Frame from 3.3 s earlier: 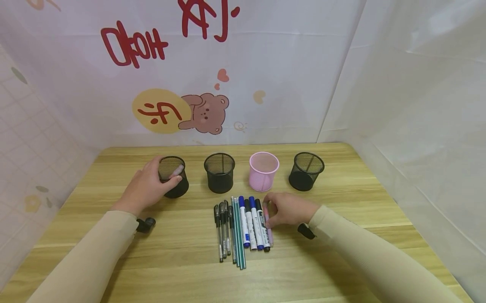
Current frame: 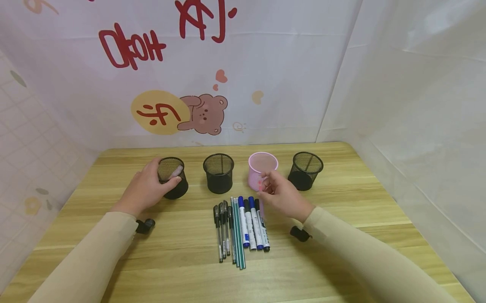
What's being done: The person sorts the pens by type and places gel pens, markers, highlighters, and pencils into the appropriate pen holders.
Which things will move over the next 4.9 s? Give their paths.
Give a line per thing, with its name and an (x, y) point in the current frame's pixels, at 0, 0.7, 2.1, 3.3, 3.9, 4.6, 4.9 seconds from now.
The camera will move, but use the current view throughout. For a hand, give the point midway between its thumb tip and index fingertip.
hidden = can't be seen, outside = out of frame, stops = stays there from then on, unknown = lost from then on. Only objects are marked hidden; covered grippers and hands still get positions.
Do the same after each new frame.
pink highlighter: (261, 202) (248, 193) (205, 171) (181, 166) (175, 168) (172, 175) (172, 175)
right hand: (259, 188) (245, 186) (205, 171) (182, 165) (175, 167) stops

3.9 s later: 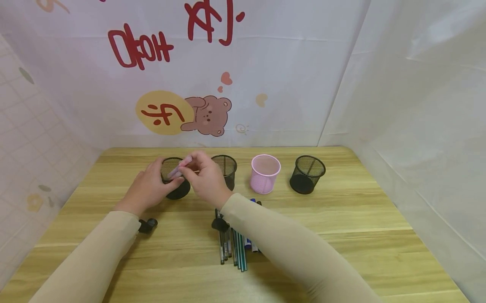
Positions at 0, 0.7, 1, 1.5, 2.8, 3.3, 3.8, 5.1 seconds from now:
white marker with black cap and black end: (260, 204) (260, 204) (260, 204) (260, 204) (260, 204) (260, 204) (260, 204) (266, 228)
left hand: (174, 168) (175, 168) (174, 168) (175, 168) (183, 161) unknown
right hand: (181, 168) (176, 173) (179, 171) (197, 168) (262, 198) (263, 206) (262, 210) (261, 216)

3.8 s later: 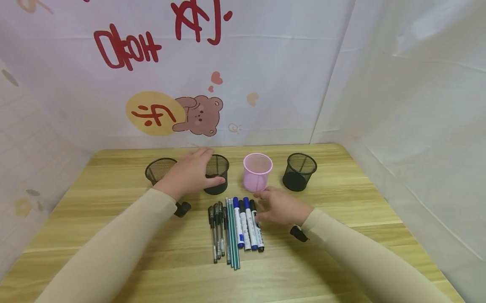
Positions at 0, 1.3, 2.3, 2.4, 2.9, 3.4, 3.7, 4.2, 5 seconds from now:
white marker with black cap and black end: (257, 226) (256, 225) (260, 228) (260, 228) (260, 219) (257, 211) (254, 207) (252, 200) (243, 186)
right hand: (254, 208) (254, 214) (258, 217) (258, 216) (258, 204) (257, 196) (256, 192) (256, 185) (252, 179)

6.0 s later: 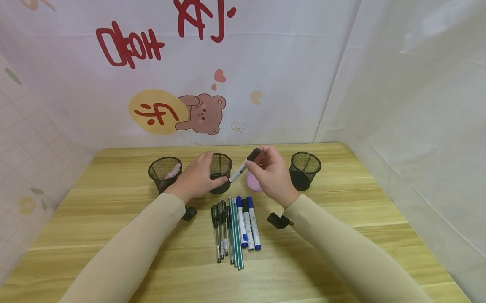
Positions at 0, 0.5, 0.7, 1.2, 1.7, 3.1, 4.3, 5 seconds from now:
white marker with black cap and black end: (245, 166) (238, 158) (235, 158) (231, 161) (224, 168) (216, 174) stops
right hand: (250, 160) (243, 153) (241, 153) (235, 157) (228, 165) (233, 175) (247, 205) (250, 208)

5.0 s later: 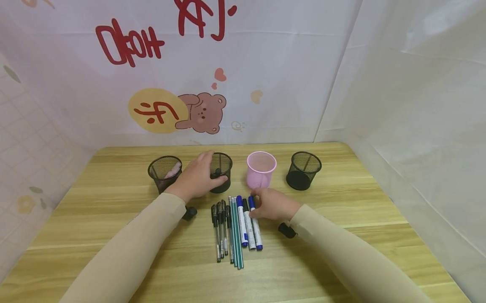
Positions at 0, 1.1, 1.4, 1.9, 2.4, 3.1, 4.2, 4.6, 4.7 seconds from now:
white marker with blue cap: (255, 223) (260, 224) (259, 222) (259, 216) (257, 208) (254, 198) (248, 184) (246, 180) (245, 178)
right hand: (250, 208) (253, 209) (252, 206) (252, 198) (251, 191) (252, 185) (250, 178) (249, 173) (248, 171)

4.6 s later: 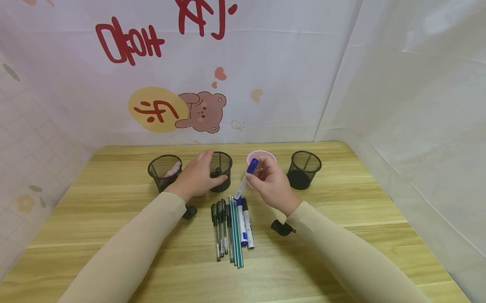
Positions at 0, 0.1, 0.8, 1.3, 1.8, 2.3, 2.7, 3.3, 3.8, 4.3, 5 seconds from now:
white marker with blue cap: (246, 179) (245, 177) (243, 163) (241, 157) (235, 159) (229, 164) (224, 168) (217, 170) stops
right hand: (249, 172) (248, 170) (249, 159) (248, 153) (241, 157) (234, 163) (231, 166) (233, 169) (235, 182) (241, 206) (243, 212)

